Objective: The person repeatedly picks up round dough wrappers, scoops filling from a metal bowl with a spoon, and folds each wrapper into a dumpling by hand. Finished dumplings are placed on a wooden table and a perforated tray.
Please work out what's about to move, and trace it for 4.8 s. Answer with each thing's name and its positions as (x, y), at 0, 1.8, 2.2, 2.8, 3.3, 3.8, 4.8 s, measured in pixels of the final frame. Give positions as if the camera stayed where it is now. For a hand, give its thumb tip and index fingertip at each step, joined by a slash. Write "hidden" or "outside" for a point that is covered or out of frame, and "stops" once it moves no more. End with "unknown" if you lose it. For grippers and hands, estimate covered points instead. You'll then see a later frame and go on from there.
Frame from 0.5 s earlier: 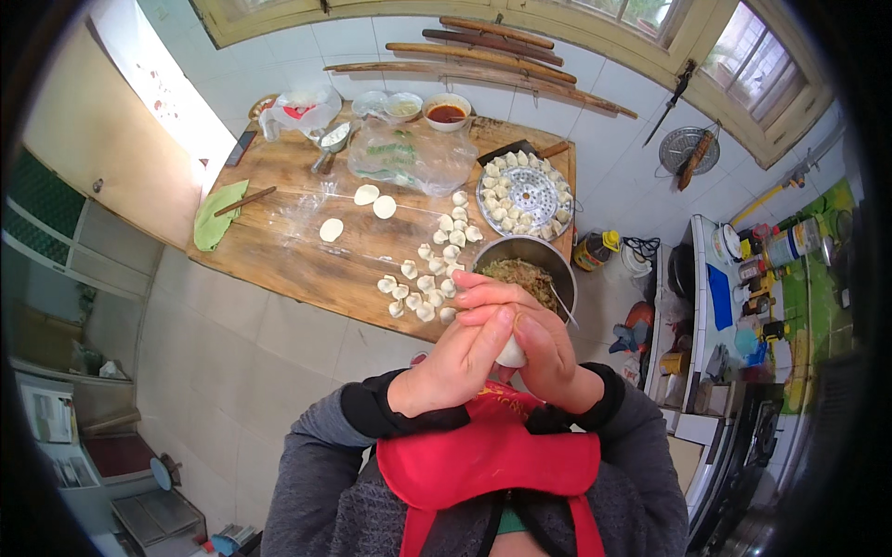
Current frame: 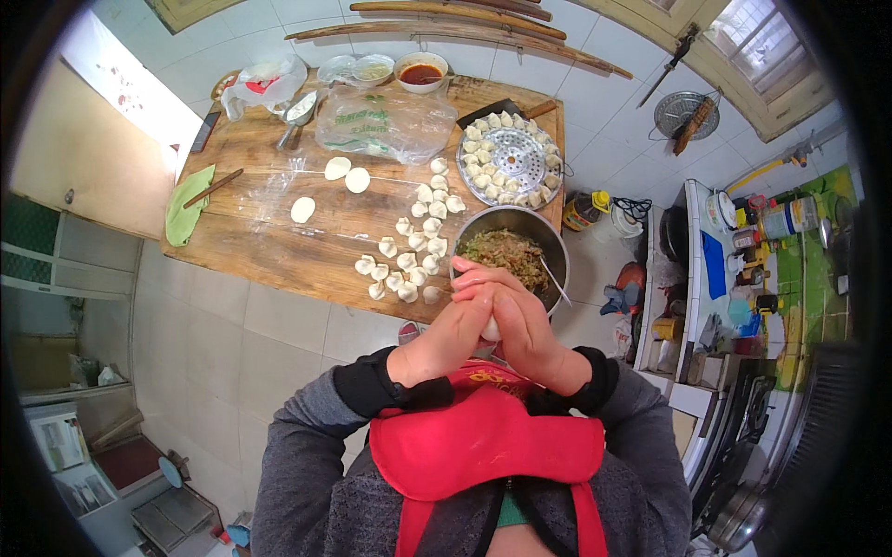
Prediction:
white folded dumpling: (491, 330) (467, 311) (447, 307) (421, 295) (413, 305) (393, 245) (412, 177)
left hand: (487, 294)/(511, 311) (445, 263)/(503, 289) (424, 261)/(477, 289) (397, 262)/(439, 278) (392, 273)/(445, 278) (405, 256)/(400, 240) (405, 184)/(401, 181)
right hand: (491, 300)/(463, 295) (457, 331)/(446, 281) (471, 309)/(468, 282) (462, 287)/(454, 271) (438, 307)/(439, 302) (462, 295)/(459, 279) (503, 318)/(503, 310)

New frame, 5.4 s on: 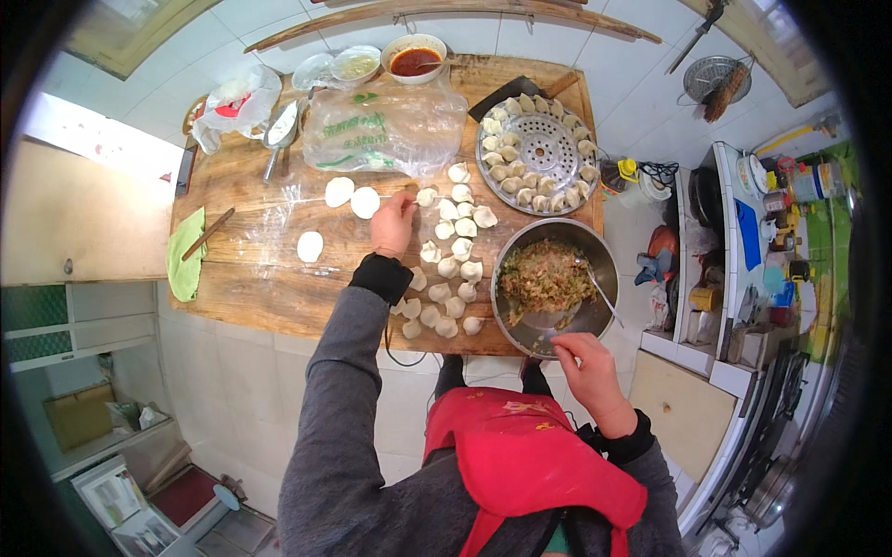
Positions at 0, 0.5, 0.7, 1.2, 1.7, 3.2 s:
round dough wrapper: (365, 202) (365, 202) (367, 202) (367, 214) (368, 227) (467, 348)
metal spoon: (599, 290) (598, 285) (599, 290) (609, 300) (579, 322) (533, 324)
left hand: (411, 206)/(409, 201) (367, 207)/(372, 192) (363, 199)/(369, 187) (362, 208)/(352, 201) (355, 227)/(354, 225) (450, 328)/(456, 319)
right hand: (560, 349)/(559, 340) (612, 324)/(617, 300) (609, 322)/(613, 302) (627, 332)/(626, 316) (607, 350)/(600, 333) (558, 339)/(547, 333)

